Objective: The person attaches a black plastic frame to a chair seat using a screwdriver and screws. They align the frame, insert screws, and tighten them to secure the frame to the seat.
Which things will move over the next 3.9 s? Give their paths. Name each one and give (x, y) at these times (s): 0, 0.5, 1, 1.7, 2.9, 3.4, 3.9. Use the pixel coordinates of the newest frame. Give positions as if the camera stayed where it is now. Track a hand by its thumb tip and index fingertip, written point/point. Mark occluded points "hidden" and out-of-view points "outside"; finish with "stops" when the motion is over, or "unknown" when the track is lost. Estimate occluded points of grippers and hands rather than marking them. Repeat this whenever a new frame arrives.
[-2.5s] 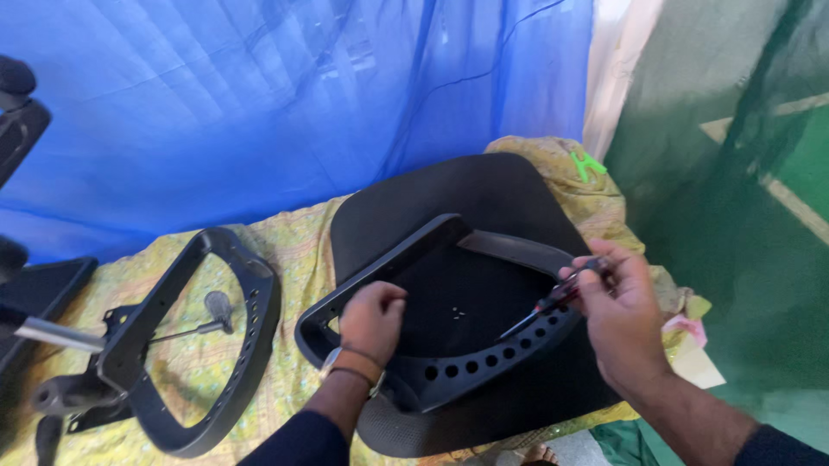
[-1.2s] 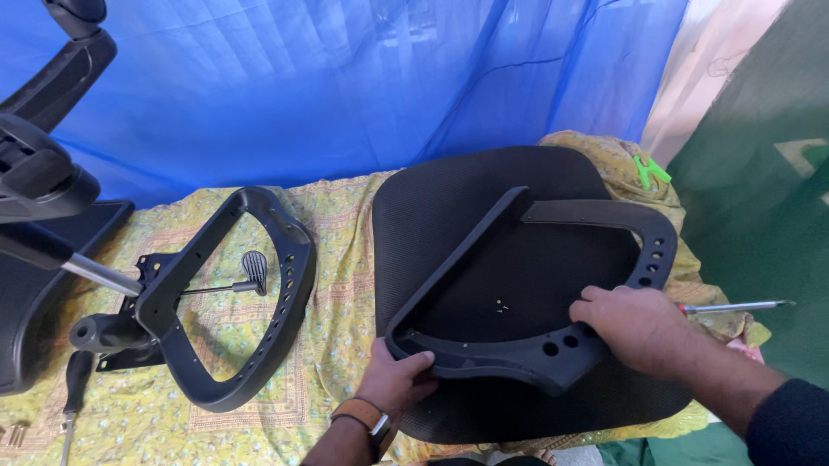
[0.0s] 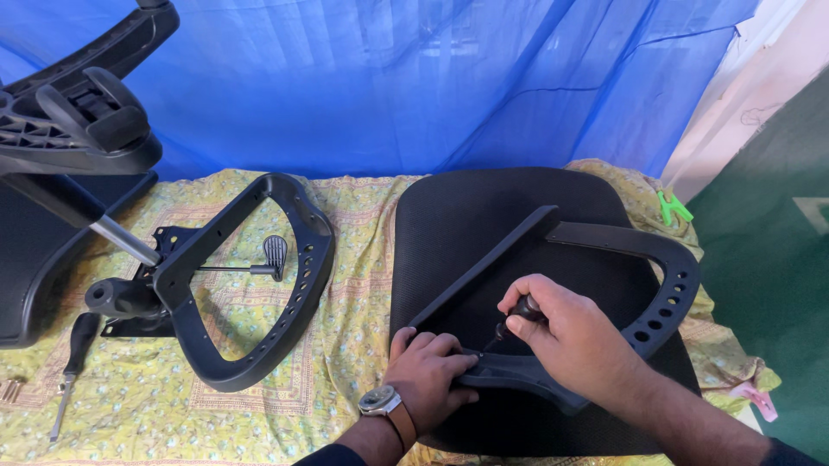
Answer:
screwdriver with red and black handle: (513, 320) (512, 321) (491, 325) (489, 334) stops
right hand: (507, 323)/(506, 305) (505, 326)/(504, 309) (480, 340)/(472, 313) (491, 315)/(492, 330) (488, 351)/(474, 333) (483, 283)/(507, 323) (475, 283)/(493, 324)

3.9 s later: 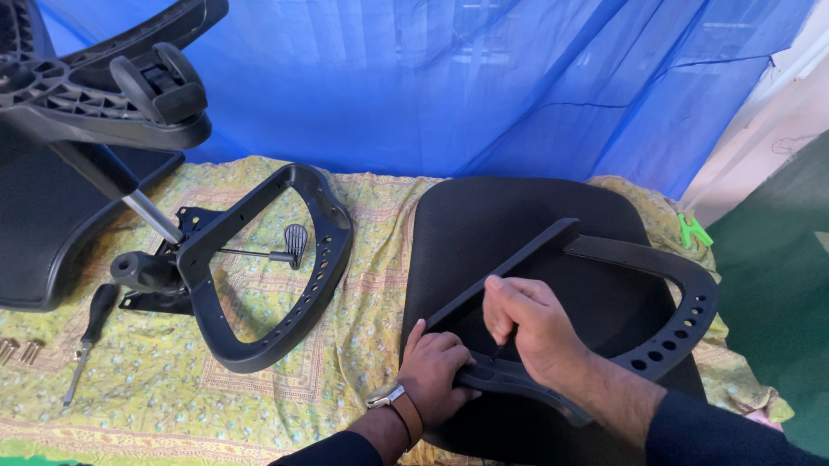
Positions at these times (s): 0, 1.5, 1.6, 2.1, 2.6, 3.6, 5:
black plastic armrest frame: (571, 318) (537, 311) (537, 310) (536, 308) (533, 311) (538, 304) (575, 313)
screwdriver with red and black handle: (501, 339) (489, 319) (505, 328) (493, 342) (498, 351) (495, 350) hidden
left hand: (474, 395)/(470, 367) (455, 415)/(461, 363) (456, 417)/(463, 365) (458, 415)/(464, 362) (457, 392)/(462, 368) (495, 365)/(488, 374) (501, 343)/(499, 342)
right hand: (493, 282)/(507, 323) (465, 311)/(495, 298) (483, 316)/(521, 325) (505, 372)/(485, 357) (499, 365)/(525, 370) (481, 343)/(527, 351) (500, 322)/(504, 343)

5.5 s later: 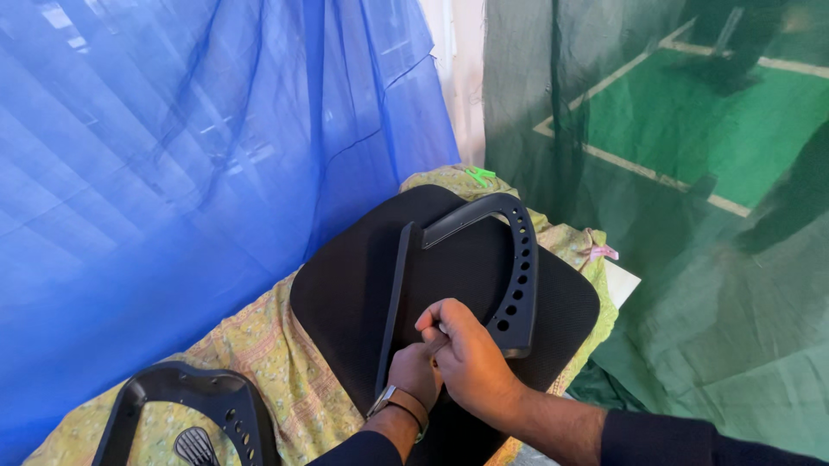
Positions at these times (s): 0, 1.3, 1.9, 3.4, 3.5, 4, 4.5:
screwdriver with red and black handle: (440, 331) hidden hidden hidden hidden (431, 361) (428, 358)
left hand: (447, 351)/(444, 358) (448, 355)/(444, 365) (448, 356)/(445, 359) (453, 342)/(451, 333) (451, 346)/(446, 346) (450, 364)/(448, 362) (450, 366)/(448, 363)
right hand: (425, 332)/(422, 330) (384, 333)/(396, 361) (388, 337)/(401, 371) (375, 330)/(400, 326) (399, 340)/(435, 332) (436, 361)/(424, 350) (436, 354)/(416, 346)

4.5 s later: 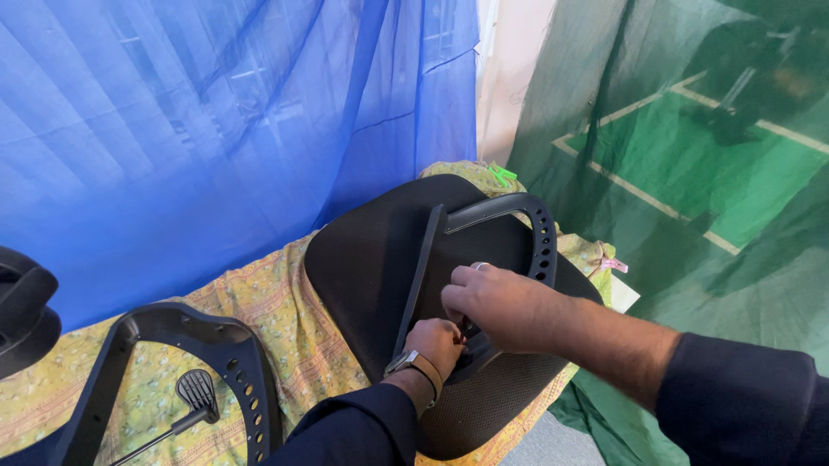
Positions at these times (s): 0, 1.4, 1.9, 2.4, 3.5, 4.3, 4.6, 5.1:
screwdriver with red and black handle: (462, 329) (467, 322) (465, 317) (483, 318) (544, 331) (484, 318) (435, 331) (411, 341)
left hand: (464, 346)/(461, 343) (468, 346)/(463, 344) (465, 348)/(460, 342) (448, 349)/(458, 329) (453, 315)/(453, 305) (405, 362)/(402, 365) (399, 366)/(400, 369) (399, 366)/(398, 370)
right hand: (471, 325)/(451, 316) (461, 307)/(459, 293) (461, 317)/(468, 294) (491, 302)/(495, 283) (557, 322)/(565, 319) (495, 307)/(499, 291) (441, 326)/(441, 310) (417, 336)/(413, 320)

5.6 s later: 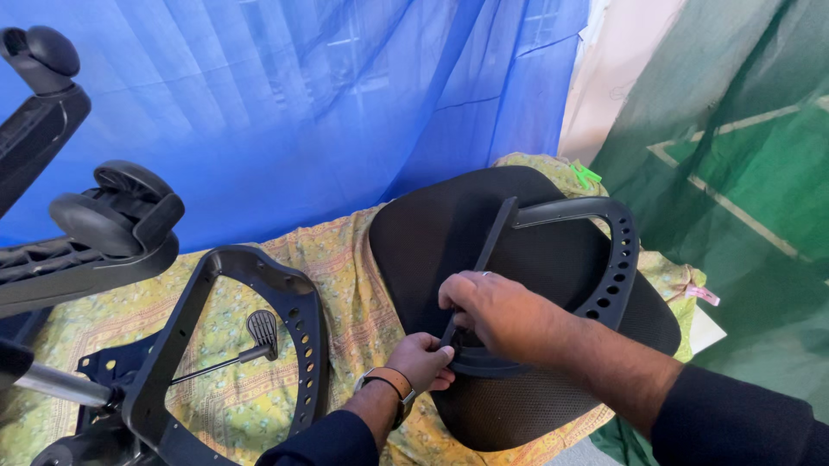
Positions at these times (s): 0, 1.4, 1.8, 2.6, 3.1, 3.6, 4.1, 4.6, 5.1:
black plastic armrest frame: (541, 285) (573, 286) (573, 289) (572, 286) (575, 285) (575, 291) (574, 291) (575, 285) (581, 282)
screwdriver with red and black handle: (461, 326) (542, 343) (542, 347) (526, 362) (518, 341) (538, 341) (522, 353) (523, 344) hidden
left hand: (451, 350)/(450, 353) (518, 385)/(502, 384) (521, 386)/(507, 385) (519, 382)/(507, 384) (522, 382)/(505, 381) (520, 388)/(504, 385) (517, 385)/(496, 381) (516, 382)/(498, 342) (526, 354)/(520, 353)
right hand: (459, 325)/(451, 305) (532, 332)/(573, 342) (547, 367)/(547, 347) (545, 378)/(566, 380) (510, 318)/(528, 321) (525, 291)/(534, 322) (523, 355)/(546, 362) (548, 365)/(532, 340) (514, 340)/(552, 335)

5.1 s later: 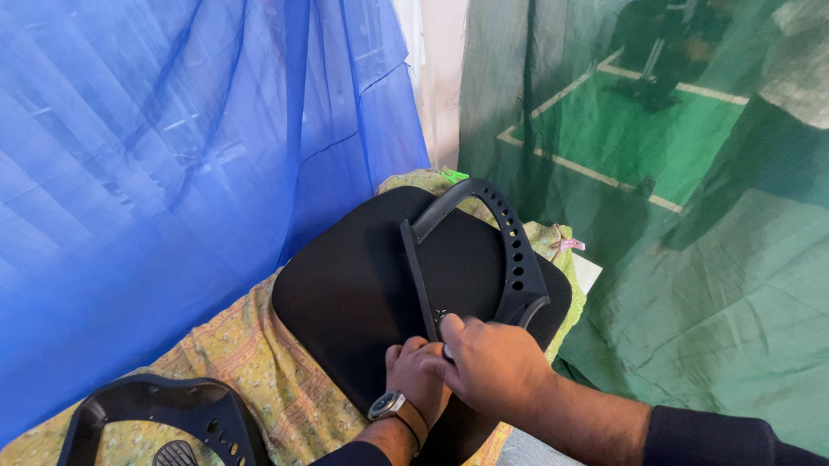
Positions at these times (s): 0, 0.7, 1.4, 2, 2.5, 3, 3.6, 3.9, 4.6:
screwdriver with red and black handle: hidden hidden hidden hidden hidden (453, 367) (454, 348) (453, 363) (447, 362)
left hand: (456, 367)/(452, 368) (459, 419)/(452, 384) (457, 423)/(450, 387) (457, 420)/(445, 385) (457, 424)/(453, 389) (457, 423)/(457, 362) (456, 420)/(458, 365) (456, 422)/(450, 373) (460, 420)/(454, 374)
right hand: (432, 366)/(464, 344) (468, 379)/(448, 354) (481, 396)/(474, 383) (445, 363)/(466, 336) (462, 390)/(439, 367) (454, 361)/(479, 344) (444, 363)/(437, 329) (452, 371)/(439, 352) (439, 384)/(437, 353)

